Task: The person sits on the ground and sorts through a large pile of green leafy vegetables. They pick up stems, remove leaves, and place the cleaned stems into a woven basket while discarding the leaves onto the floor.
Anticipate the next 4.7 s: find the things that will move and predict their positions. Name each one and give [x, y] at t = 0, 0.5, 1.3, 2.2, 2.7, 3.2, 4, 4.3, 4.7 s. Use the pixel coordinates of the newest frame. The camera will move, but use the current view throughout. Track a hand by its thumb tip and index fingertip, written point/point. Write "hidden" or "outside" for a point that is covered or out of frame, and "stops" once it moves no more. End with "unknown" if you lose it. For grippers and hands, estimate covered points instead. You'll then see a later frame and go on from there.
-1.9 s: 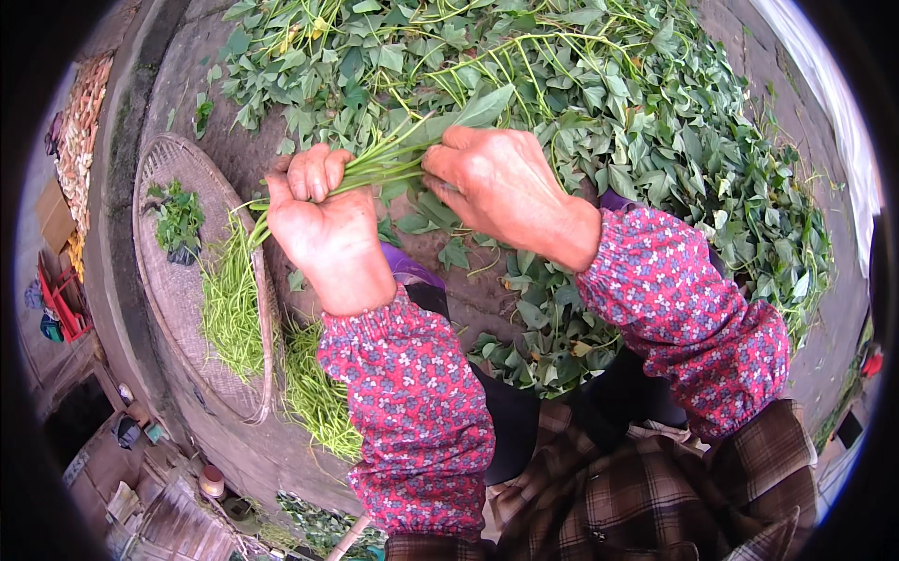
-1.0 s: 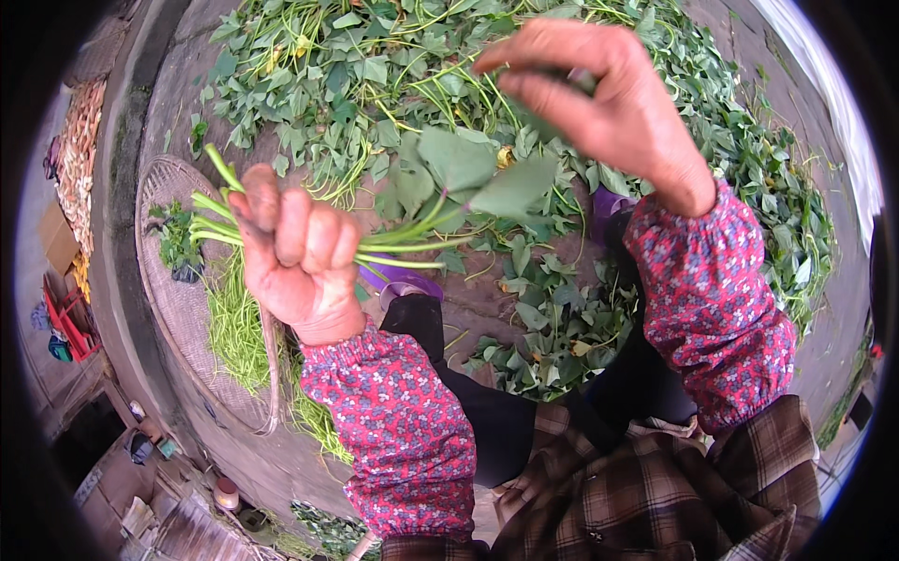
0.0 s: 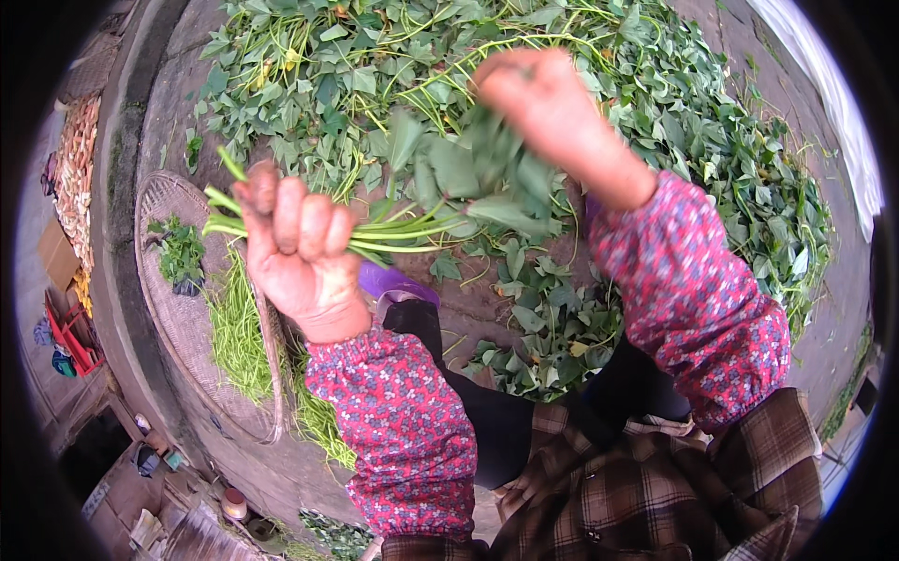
bunch of green stems: [344, 236] [316, 231] [307, 229] [336, 216] [318, 234] [303, 237] [301, 229] [302, 233] [265, 307]
left hand: [232, 190]/[259, 204] [230, 218]/[240, 224] [229, 222]/[237, 232] [254, 203]/[259, 210] [242, 225]/[247, 230] [232, 234]/[236, 238] [228, 226]/[236, 232] [227, 233]/[239, 242] [202, 319]/[215, 328]
right hand: [485, 87]/[478, 95] [455, 154]/[440, 121] [494, 60]/[473, 68] [432, 147]/[428, 149] [431, 151]/[423, 139] [388, 246]/[382, 228] [387, 262]/[379, 250] [394, 221]/[386, 226] [597, 58]/[603, 53]

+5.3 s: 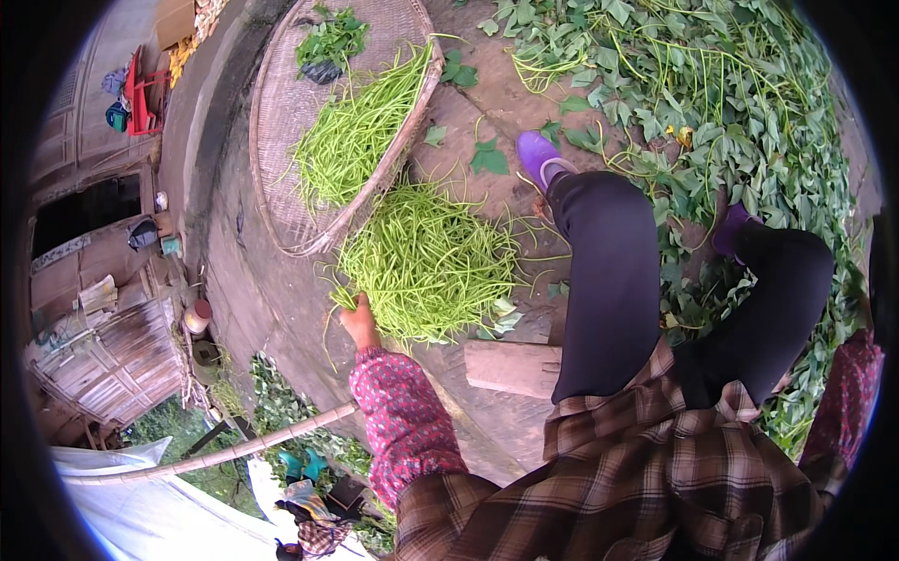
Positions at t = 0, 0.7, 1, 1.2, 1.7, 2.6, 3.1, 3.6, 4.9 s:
small bunch of thin green stalks: hidden hidden hidden hidden hidden [676, 100] [712, 98] [698, 82] [676, 84]
left hand: [360, 292]/[358, 297] [383, 224]/[363, 217] [584, 24]/[552, 4] [630, 39]/[618, 36] [650, 25]/[645, 27] [696, 50]/[703, 57] [717, 99]/[717, 110] [710, 40]/[718, 52] [680, 50]/[694, 64]
right hand: [867, 288]/[871, 290] [817, 189]/[816, 174] [727, 186]/[725, 178] [673, 180]/[670, 179] [664, 195]/[665, 192] [699, 206]/[702, 198] [745, 115]/[744, 97] [725, 122]/[710, 123] [691, 140]/[684, 139]

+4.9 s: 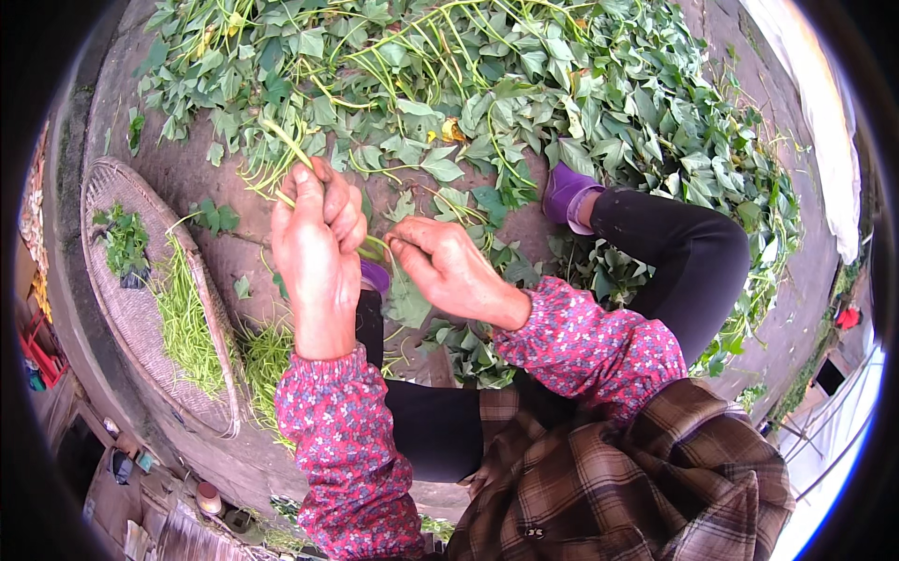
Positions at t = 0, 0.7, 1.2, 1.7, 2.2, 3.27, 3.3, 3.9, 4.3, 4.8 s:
small bunch of thin green stalks: [330, 210] [304, 213] [294, 222] [341, 226] [286, 245] [242, 266] [244, 260] [249, 259] [271, 238] [289, 236]
leafy green sprig: hidden hidden hidden hidden hidden [510, 207] [511, 198] [461, 193] [446, 189] [458, 192]
left hand: [302, 165]/[327, 172] [273, 185]/[300, 182] [281, 185]/[315, 187] [321, 185]/[359, 170] [243, 204]/[266, 199] [195, 236]/[210, 219] [197, 232]/[212, 216] [206, 207]/[234, 194] [306, 195]/[313, 183] [323, 198]/[325, 177]
right hand: [397, 247]/[391, 244] [470, 133]/[473, 129] [481, 111]/[471, 113] [396, 276]/[395, 260] [414, 269]/[411, 264] [526, 185]/[520, 180] [532, 171]/[526, 165] [482, 154]/[473, 144] [492, 141]/[482, 126] [491, 151]/[481, 137]

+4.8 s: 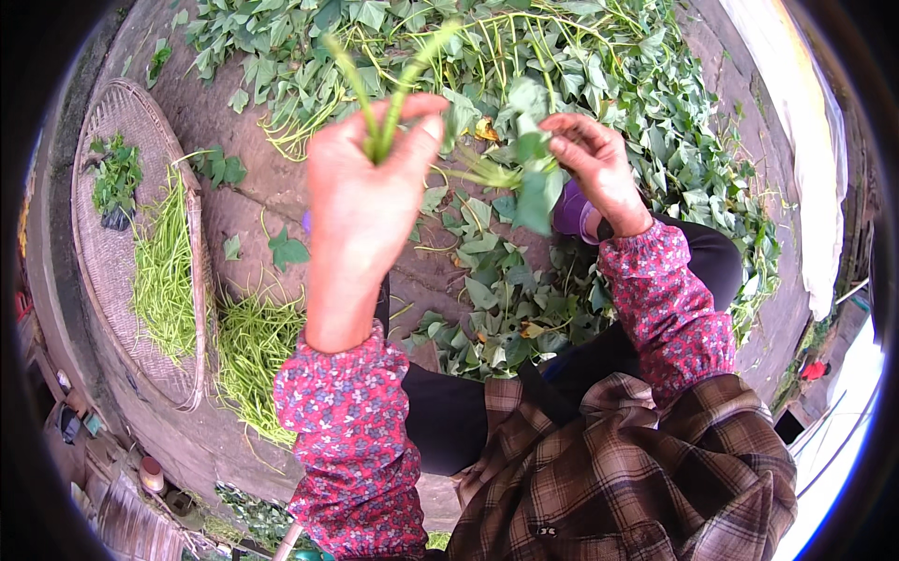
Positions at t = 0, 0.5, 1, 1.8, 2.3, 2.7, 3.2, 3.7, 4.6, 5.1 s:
small bunch of thin green stalks: [377, 151] [267, 194] [242, 191] [258, 188] [312, 148] [372, 122] [205, 314] hidden hidden hidden
long vine with leafy side stalks: [506, 17] [506, 17] [506, 17] [506, 17] [506, 17] outside outside hidden [568, 129] [562, 98]
left hand: [432, 121]/[437, 105] [272, 129]/[297, 117] [237, 140]/[268, 117] [256, 143]/[281, 139] [332, 102]/[373, 106] [388, 85]/[412, 97] [213, 316]/[203, 319] [227, 245]/[221, 228] [479, 38]/[477, 36] [527, 122]/[535, 74]
right hand: [551, 140]/[544, 127] [457, 178]/[438, 161] [530, 292]/[516, 283] [479, 190]/[453, 188] [588, 107]/[588, 101] [536, 69]/[540, 61] [691, 18]/[689, 10] [695, 70]/[678, 52] [579, 45]/[569, 44] [646, 45]/[632, 41]

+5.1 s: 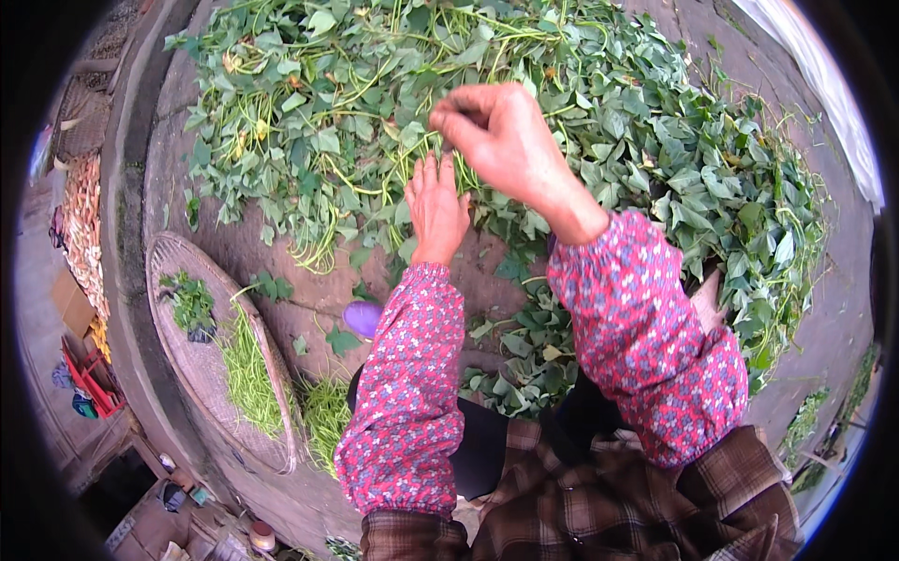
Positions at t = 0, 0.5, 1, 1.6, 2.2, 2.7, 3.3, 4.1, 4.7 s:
long vine with leafy side stalks: [477, 171] [495, 142] [363, 143] [406, 200] [375, 207] [395, 211] [397, 211] [384, 220] [371, 213]
bunch of leafy stalks: hidden hidden hidden hidden [466, 111] [459, 182] [448, 171] [427, 188] [403, 235]
left hand: [464, 198]/[447, 154] [476, 163]/[471, 136] [389, 144]/[400, 140] [403, 219]/[407, 214] [357, 226]/[381, 238] [378, 231]/[402, 246] [382, 227]/[404, 242] [362, 236]/[387, 249] [353, 224]/[354, 224]
right hand: [443, 120]/[441, 118] [488, 160]/[484, 151] [503, 93]/[492, 92] [414, 143]/[429, 142] [433, 95]/[425, 92] [403, 167]/[391, 160] [417, 166]/[413, 156] [408, 206]/[410, 192] [387, 253]/[381, 233]

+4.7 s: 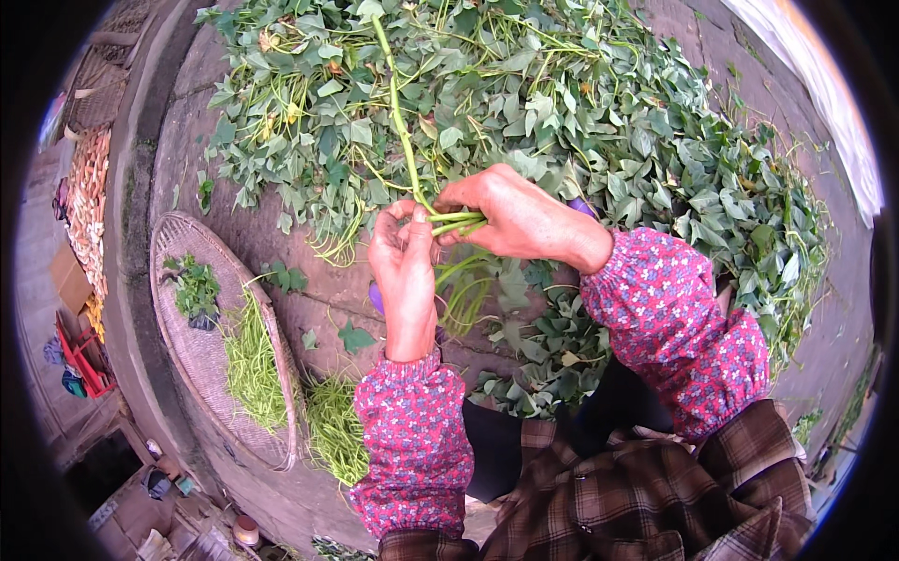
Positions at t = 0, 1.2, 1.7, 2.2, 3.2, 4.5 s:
long vine with leafy side stalks: [420, 201] [389, 204] [384, 207] [424, 188] [391, 209] [356, 239]
bunch of leafy stalks: [471, 222] [616, 52] [445, 260] [478, 163] [476, 151] [519, 107]
left hand: [420, 205]/[418, 206] [385, 207]/[402, 210] [368, 200]/[384, 195] [437, 210]/[439, 215] [378, 227]/[406, 239] [344, 251]/[372, 255]
right hand: [453, 238]/[447, 218] [584, 41]/[580, 48] [453, 250]/[435, 240] [471, 167]/[465, 156] [456, 163]/[458, 154] [495, 115]/[507, 112]

